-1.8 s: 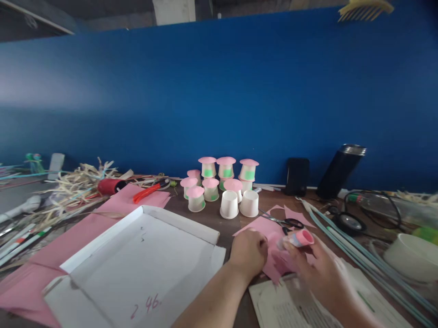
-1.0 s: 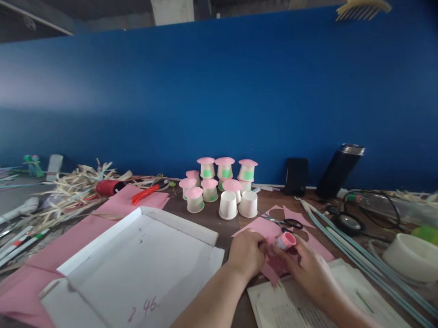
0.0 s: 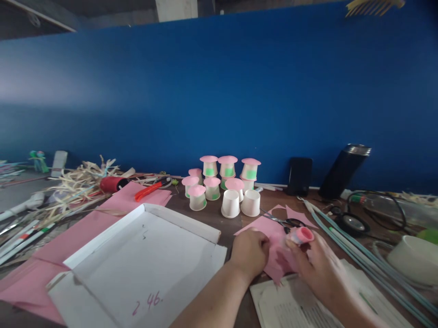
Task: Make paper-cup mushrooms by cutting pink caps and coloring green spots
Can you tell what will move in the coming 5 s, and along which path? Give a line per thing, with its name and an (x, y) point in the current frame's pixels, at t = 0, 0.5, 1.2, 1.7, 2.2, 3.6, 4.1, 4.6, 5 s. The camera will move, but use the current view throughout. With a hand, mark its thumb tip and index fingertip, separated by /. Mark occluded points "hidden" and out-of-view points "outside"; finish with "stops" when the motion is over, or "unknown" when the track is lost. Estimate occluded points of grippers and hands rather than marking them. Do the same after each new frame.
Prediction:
pink glue stick: (300, 236) (294, 239) (289, 245) (300, 239) (287, 237) (320, 237) (329, 234) (325, 244) (315, 241)
right hand: (289, 241)/(291, 236) (287, 244)/(286, 240) (285, 250)/(279, 240) (291, 244)/(289, 237) (280, 244)/(283, 243) (308, 241)/(309, 236) (327, 227)/(324, 232) (324, 228)/(323, 235) (326, 229)/(329, 230)

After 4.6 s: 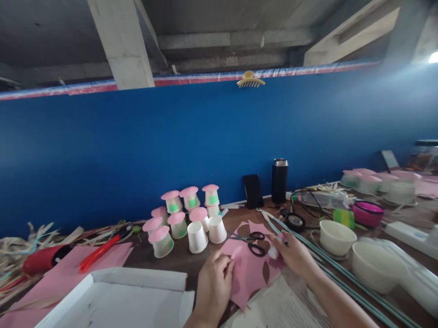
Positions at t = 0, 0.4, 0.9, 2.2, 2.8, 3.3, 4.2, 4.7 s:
pink glue stick: (276, 249) (270, 249) (269, 243) stops
round pink paper cap: (238, 264) (239, 261) (248, 265) (242, 264) stops
left hand: (229, 260)/(233, 269) (231, 261)/(234, 270) (240, 268)/(244, 264) (237, 255)/(238, 264) (239, 257)/(239, 269) (241, 259)/(240, 272) (241, 259)/(241, 267) (241, 261)/(242, 266)
right hand: (272, 234)/(275, 240) (274, 234)/(279, 234) (249, 250)/(257, 268) (248, 262)/(259, 271) (248, 263)/(261, 272) (250, 263)/(261, 270) (245, 263)/(256, 275) (243, 263)/(254, 275)

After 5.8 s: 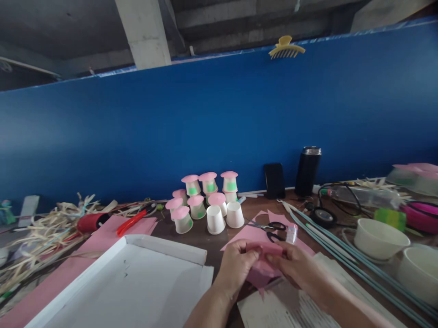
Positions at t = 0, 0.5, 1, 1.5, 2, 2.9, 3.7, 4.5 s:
left hand: (261, 248)/(263, 251) (262, 250)/(264, 252) (263, 250)/(264, 253) (260, 248)/(257, 260) (262, 253)/(261, 258) (262, 257)/(260, 258) (257, 256)/(259, 261) (262, 259)/(257, 262)
right hand: (264, 255)/(264, 258) (264, 255)/(264, 259) (268, 258)/(268, 262) (265, 255)/(266, 260) (265, 260)/(266, 264) (265, 261)/(261, 262) (265, 259)/(269, 266) (265, 261)/(265, 265)

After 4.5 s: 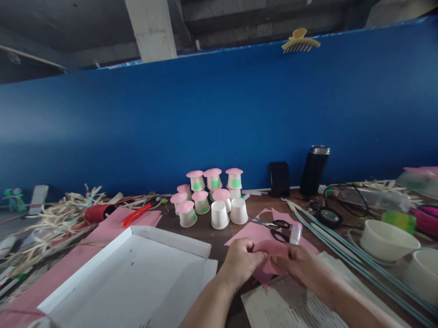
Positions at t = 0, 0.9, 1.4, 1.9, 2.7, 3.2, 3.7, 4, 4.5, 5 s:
round pink paper cap: (270, 254) (272, 252) (269, 255) (269, 254) (271, 241) (271, 239) (276, 243) (273, 242) (276, 245) (276, 246)
left hand: (266, 255)/(262, 258) (270, 252)/(267, 258) (266, 247)/(268, 250) (266, 246)/(265, 253) (273, 251)/(269, 255) (278, 252)/(276, 254) (279, 256)/(277, 257) (277, 252)/(275, 255) (279, 256)/(276, 258) (276, 254)/(275, 260)
right hand: (269, 257)/(269, 261) (273, 258)/(262, 255) (268, 254)/(268, 261) (265, 255)/(267, 264) (272, 245)/(272, 253) (273, 244)/(271, 248) (272, 245)/(271, 250) (273, 246)/(271, 247) (273, 246)/(271, 249) (273, 247)/(280, 256)

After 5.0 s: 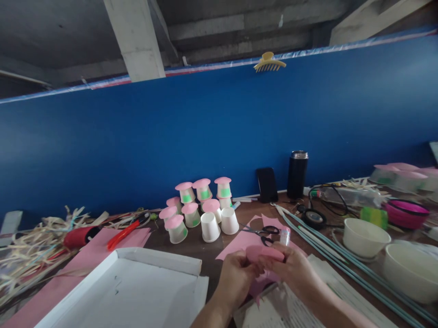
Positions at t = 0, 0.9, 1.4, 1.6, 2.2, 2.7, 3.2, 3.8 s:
round pink paper cap: (264, 254) (259, 250) (253, 243) (246, 239) (249, 242) (260, 233) (254, 239) (248, 243)
left hand: (264, 263)/(264, 270) (261, 259)/(261, 265) (259, 254)/(258, 255) (249, 248)/(249, 254) (251, 248)/(251, 257) (265, 255)/(265, 271) (251, 245)/(255, 237) (249, 244)/(254, 242)
right hand: (262, 256)/(269, 264) (260, 254)/(259, 256) (262, 244)/(262, 243) (266, 253)/(262, 246) (261, 257)/(254, 254) (267, 239)/(269, 243) (257, 250)/(254, 247) (251, 256)/(250, 258)

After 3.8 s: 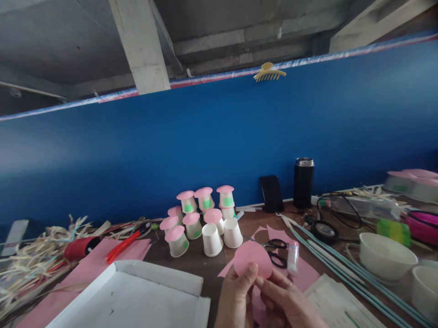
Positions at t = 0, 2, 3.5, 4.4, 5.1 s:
pink glue stick: (293, 256) (293, 256) (304, 245) stops
round pink paper cap: (253, 261) (242, 254) (234, 275) (236, 280) (236, 280)
white paper cup: (233, 233) (233, 233) (233, 233) (238, 230) (242, 233)
right hand: (256, 276)/(256, 278) (257, 266)/(254, 264) (298, 237)/(300, 237) (289, 243)/(288, 236) (290, 241)/(288, 238)

